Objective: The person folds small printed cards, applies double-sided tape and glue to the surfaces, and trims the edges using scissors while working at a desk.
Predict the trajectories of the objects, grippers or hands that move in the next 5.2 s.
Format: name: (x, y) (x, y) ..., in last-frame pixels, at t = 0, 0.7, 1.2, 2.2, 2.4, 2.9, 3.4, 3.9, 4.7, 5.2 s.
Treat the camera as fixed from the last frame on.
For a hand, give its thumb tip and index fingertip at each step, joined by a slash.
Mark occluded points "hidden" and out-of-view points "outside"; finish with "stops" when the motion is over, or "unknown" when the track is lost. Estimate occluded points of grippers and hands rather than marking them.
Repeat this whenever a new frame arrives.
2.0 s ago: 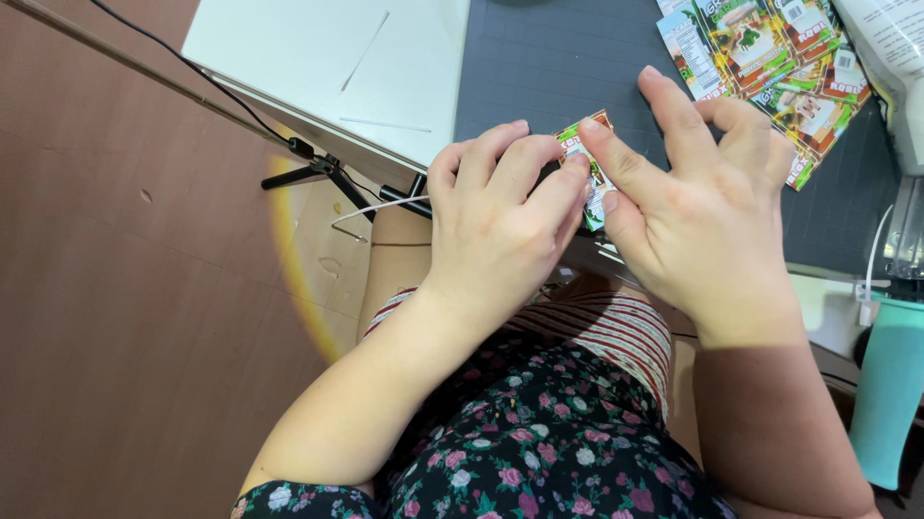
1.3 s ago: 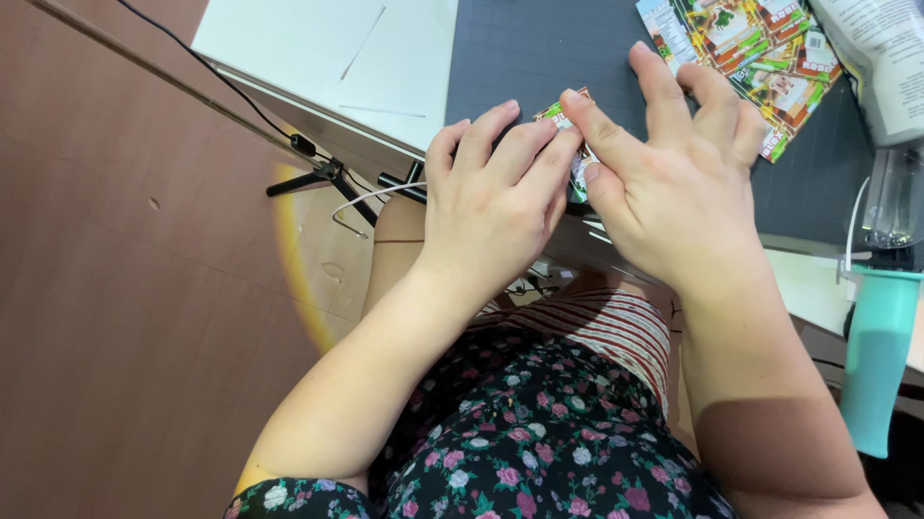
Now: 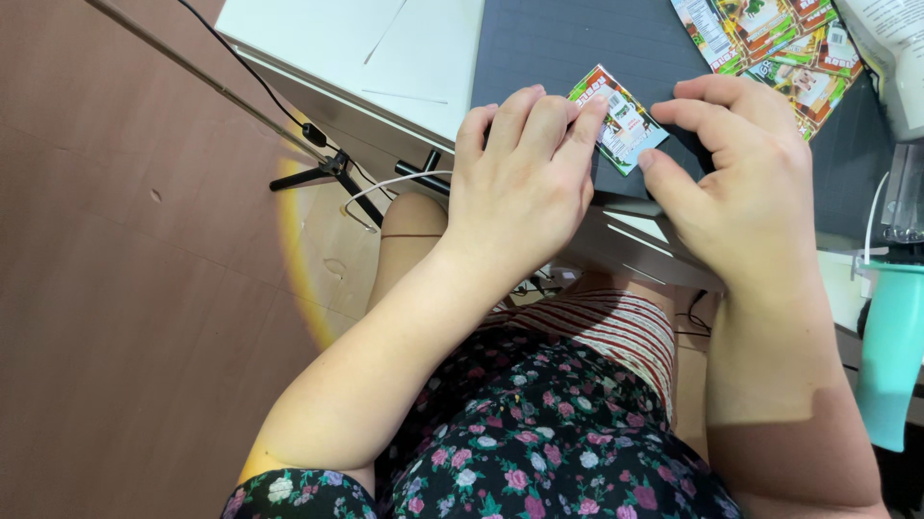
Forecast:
small printed card with white back: (612, 123) (607, 118) (610, 122) (620, 118) (615, 117) (615, 114) (635, 110) (626, 111) (619, 141) (627, 112)
left hand: (576, 153)/(595, 102) (574, 161)/(598, 98) (583, 156)/(597, 95) (586, 158)/(600, 97) (586, 155)/(601, 97) (582, 161)/(601, 105) (618, 129)/(622, 83) (617, 134)/(611, 63) (590, 142)/(660, 42) (604, 86)/(641, 26)
right hand: (650, 152)/(656, 114) (648, 153)/(611, 89) (629, 134)/(604, 69) (643, 150)/(652, 104) (629, 143)/(620, 90) (644, 112)/(631, 88) (633, 120)/(659, 120) (636, 115)/(653, 121) (706, 109)/(705, 89) (637, 137)/(660, 107)

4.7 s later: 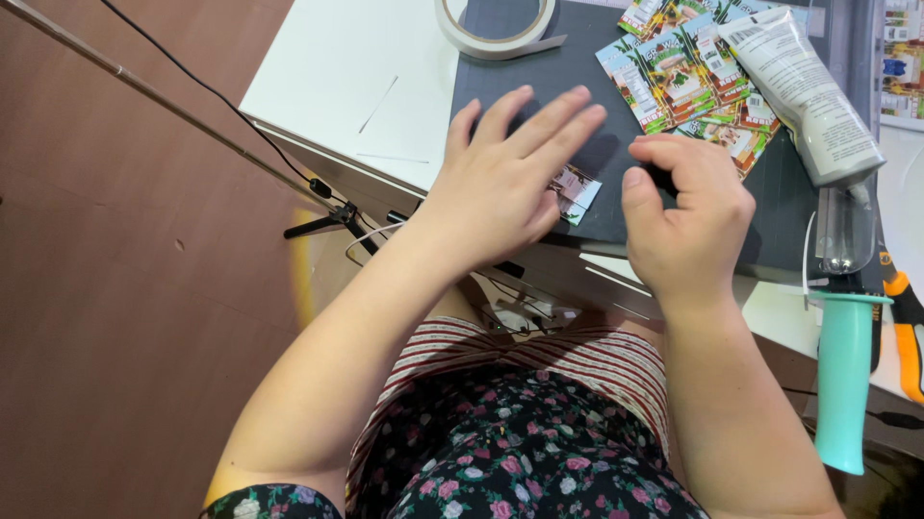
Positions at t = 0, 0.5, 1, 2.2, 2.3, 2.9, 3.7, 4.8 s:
small printed card with white back: (572, 192) (572, 169) (551, 178) (532, 176) (530, 176) (540, 188) (555, 180) (579, 226)
roll of white double-sided tape: (495, 10) (495, 10) (495, 10) (481, 7) (489, 6) (606, 86) (677, 63) (722, 127)
left hand: (549, 193)/(596, 113) (551, 148)/(576, 102) (514, 144)/(539, 114) (564, 223)/(571, 205) (561, 225)/(572, 200) (566, 213)/(542, 159) (548, 209)/(539, 147) (563, 234)/(566, 236)
right hand: (636, 166)/(635, 149) (584, 189)/(596, 165) (614, 193)/(591, 195) (548, 59)/(499, 4) (548, 58)/(520, 34) (589, 163)/(606, 131) (588, 135)/(625, 112) (614, 152)/(657, 137)

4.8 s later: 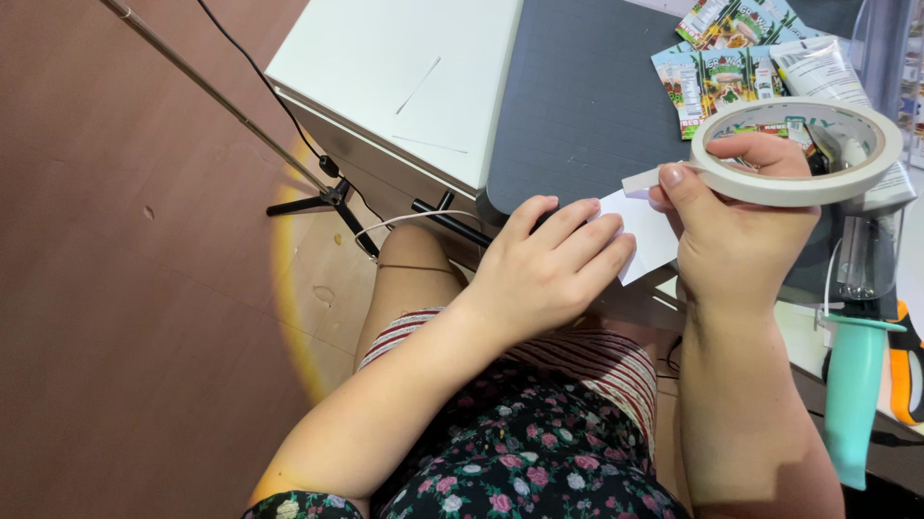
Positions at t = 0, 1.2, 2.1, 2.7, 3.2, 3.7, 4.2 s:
roll of white double-sided tape: (795, 150) (761, 135) (758, 108) (760, 110) (735, 111) (717, 111) (708, 103)
left hand: (619, 242)/(619, 243) (609, 245)/(613, 240) (607, 232)/(612, 222) (610, 231)/(617, 221) (616, 230)/(617, 221) (608, 235)/(618, 220) (617, 209)/(631, 187)
right hand: (668, 163)/(716, 152) (657, 186)/(681, 179) (670, 177)/(691, 160) (676, 181)/(705, 166) (672, 187)/(693, 169) (669, 182)/(684, 169) (664, 177)/(677, 165)

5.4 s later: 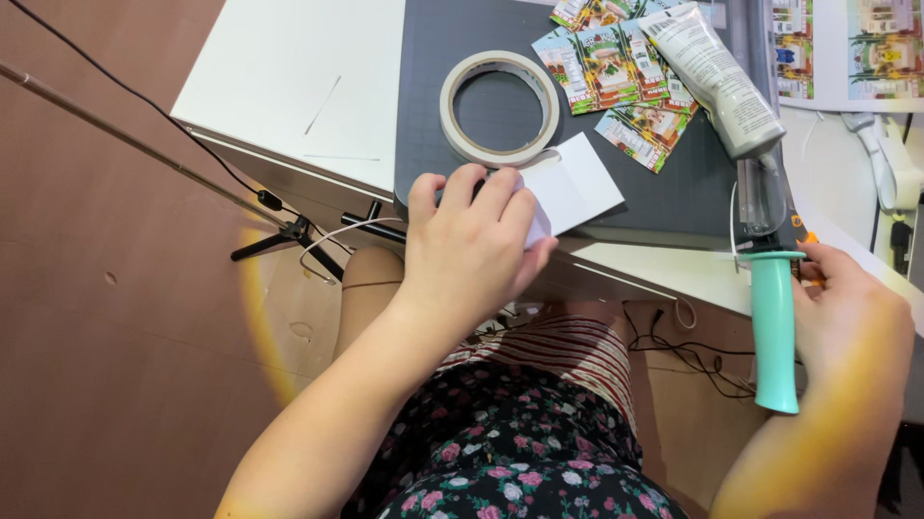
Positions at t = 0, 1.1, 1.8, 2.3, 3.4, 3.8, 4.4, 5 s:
small printed card with white back: (566, 187) (550, 186) (545, 187) (544, 187) (543, 185) (560, 167) (561, 172) (555, 179)
roll of white double-sided tape: (500, 108) (500, 108) (500, 108) (500, 108) (466, 57) stops
orange and black scissors: (808, 245) (842, 341) (584, 288) (590, 271) (723, 262) (703, 232) (660, 141) (612, 139)
long thin white paper strip: hidden hidden (631, 87) (638, 83) (606, 76) stops
left hand: (542, 236)/(515, 211) (520, 192)/(503, 176) (523, 195)/(499, 178) (521, 196)/(495, 181) (496, 148)/(475, 127) (578, 214)/(528, 158) (570, 215)/(529, 163) (554, 223)/(521, 150)
right hand: (786, 279)/(798, 253) (882, 334)/(861, 325) (632, 337)/(567, 307) (654, 309)/(571, 297) (707, 330)/(707, 272) (726, 303)/(729, 237) (678, 216)/(677, 138) (651, 130)/(649, 102)

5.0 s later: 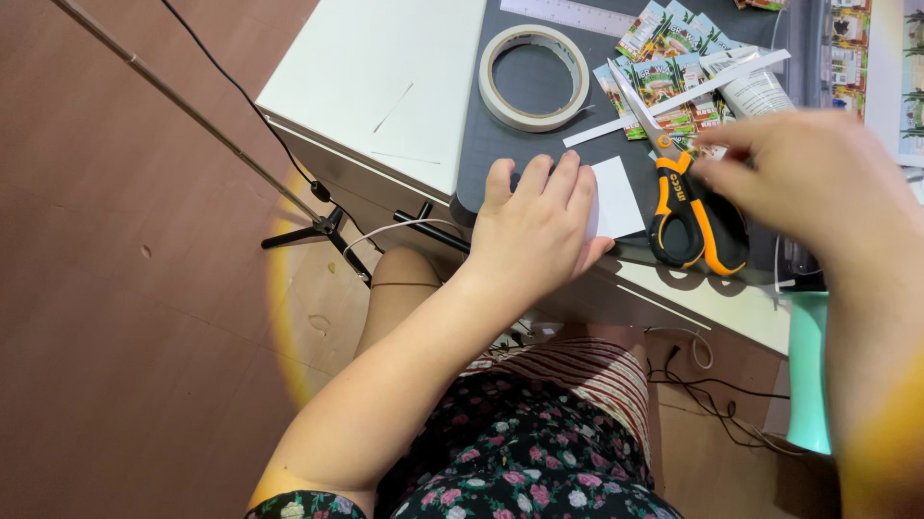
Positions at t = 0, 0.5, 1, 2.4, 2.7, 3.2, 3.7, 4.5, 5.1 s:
small printed card with white back: (606, 200) (590, 201) (584, 203) (580, 201) (577, 200) (585, 181) (579, 187) (582, 179) (573, 174)
roll of white double-sided tape: (534, 78) (534, 78) (534, 78) (534, 78) (534, 78) (534, 78) (528, 73) (511, 105) (511, 105)
orange and black scissors: (673, 166) (673, 166) (673, 166) (673, 166) (673, 166) (663, 163) (668, 168) (730, 253) (730, 253)
E7000 glue tube: (754, 89) (754, 89) (754, 89) (754, 89) (754, 89) (754, 89) (754, 89) (758, 110) (658, 131)
left hand: (600, 242)/(579, 170) (598, 238)/(592, 184) (557, 231)/(541, 189) (563, 231)/(529, 198) (564, 232)/(527, 198) (578, 220)/(532, 192) (562, 133)/(556, 110) (558, 212)/(549, 198) (557, 248)/(548, 188)
right hand: (704, 164)/(703, 137) (775, 69)/(784, 76) (876, 162)/(870, 165) (616, 192)/(602, 169) (620, 201)/(607, 172) (659, 216)/(670, 157) (669, 195)/(691, 125) (781, 143)/(801, 83) (690, 148)/(702, 111)

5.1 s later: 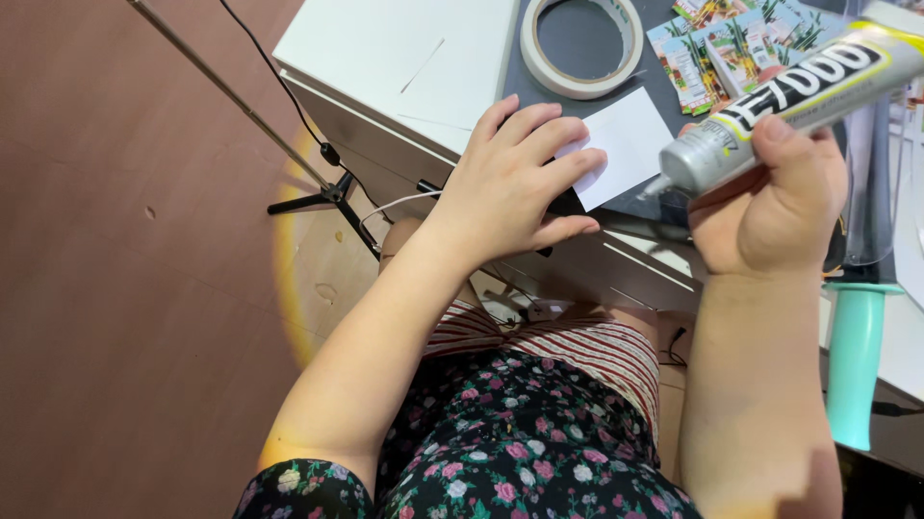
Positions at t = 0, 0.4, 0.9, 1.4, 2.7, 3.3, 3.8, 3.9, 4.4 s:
E7000 glue tube: (801, 95) (768, 119) (738, 133) (719, 134) (726, 135) (737, 135) (746, 136) (746, 136) (758, 141)
left hand: (594, 227)/(592, 161) (574, 206)/(595, 161) (583, 185)/(598, 158) (583, 178)/(599, 150) stops
right hand: (761, 123)/(776, 80) (725, 139)/(785, 77) (694, 158)/(759, 98) (682, 152)/(745, 94) (695, 145)/(762, 99) (714, 140)/(764, 94) (735, 137)/(778, 89) (737, 139)/(780, 95) (754, 142)/(793, 95)

